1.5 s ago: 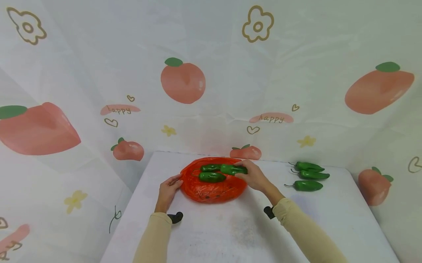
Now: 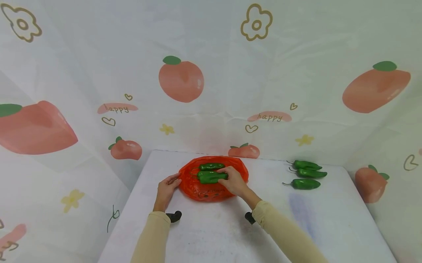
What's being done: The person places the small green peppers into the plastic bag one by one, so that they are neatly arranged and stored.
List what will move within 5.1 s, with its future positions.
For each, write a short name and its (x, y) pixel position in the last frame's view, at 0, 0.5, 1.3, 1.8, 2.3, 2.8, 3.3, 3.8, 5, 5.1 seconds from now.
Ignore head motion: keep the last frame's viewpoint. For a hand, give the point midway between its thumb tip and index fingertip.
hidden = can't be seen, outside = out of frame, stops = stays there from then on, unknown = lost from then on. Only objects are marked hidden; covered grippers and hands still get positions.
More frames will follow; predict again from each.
green pepper: (214, 178) (209, 179) (207, 181) (208, 181) (210, 186) stops
right hand: (216, 177) (210, 178) (209, 180) (207, 181) (208, 180) (207, 174) (212, 173) (221, 173) (242, 179) (243, 179)

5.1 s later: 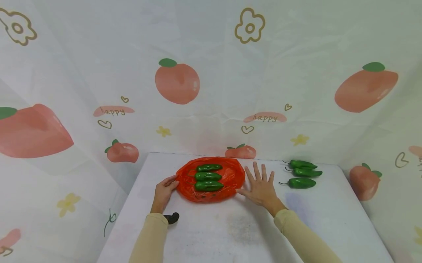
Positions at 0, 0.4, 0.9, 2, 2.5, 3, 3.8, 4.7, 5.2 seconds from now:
green pepper: (301, 183) (301, 183) (301, 183) (301, 183) (301, 183) (301, 182) (299, 184) (294, 183) (290, 180)
right hand: (240, 180) (249, 179) (259, 180) (280, 182) (288, 183) (293, 183) (297, 186) (293, 185) (290, 180)

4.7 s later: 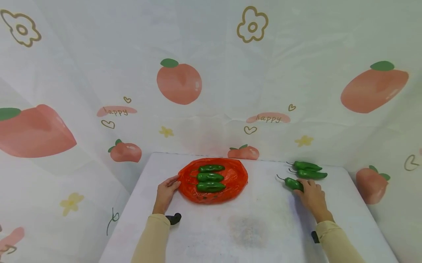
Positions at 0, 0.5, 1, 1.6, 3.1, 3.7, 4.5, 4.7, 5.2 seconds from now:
green pepper: (298, 186) (293, 182) (286, 178) (277, 175) (243, 169) (232, 169) (221, 167) (219, 167) (212, 168)
right hand: (297, 187) (294, 182) (288, 179) (279, 177) (241, 169) (231, 169) (220, 167) (217, 167) (211, 168)

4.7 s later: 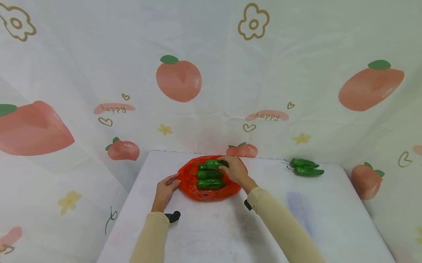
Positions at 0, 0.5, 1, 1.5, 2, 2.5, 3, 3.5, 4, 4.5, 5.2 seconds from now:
green pepper: (218, 164) (212, 166) stops
right hand: (216, 165) (210, 166) (208, 167) (207, 168) (208, 167) (207, 167) (210, 164) (215, 161) (220, 161) (226, 162) (236, 165)

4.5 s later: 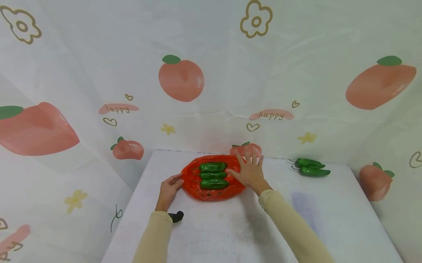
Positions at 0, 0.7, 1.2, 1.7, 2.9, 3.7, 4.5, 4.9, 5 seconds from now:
right hand: (229, 161) (239, 165) (249, 168) (256, 171) (280, 174) (296, 171) (308, 173) (311, 174) (312, 174)

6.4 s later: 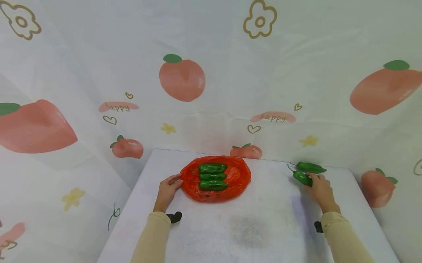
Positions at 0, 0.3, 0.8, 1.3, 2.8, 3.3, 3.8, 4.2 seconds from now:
green pepper: (307, 180) (302, 177) (294, 175) (286, 175) (257, 173) (245, 173) (236, 175) (230, 177)
right hand: (306, 182) (302, 179) (293, 177) (285, 176) (254, 176) (244, 176) (235, 178) (229, 179)

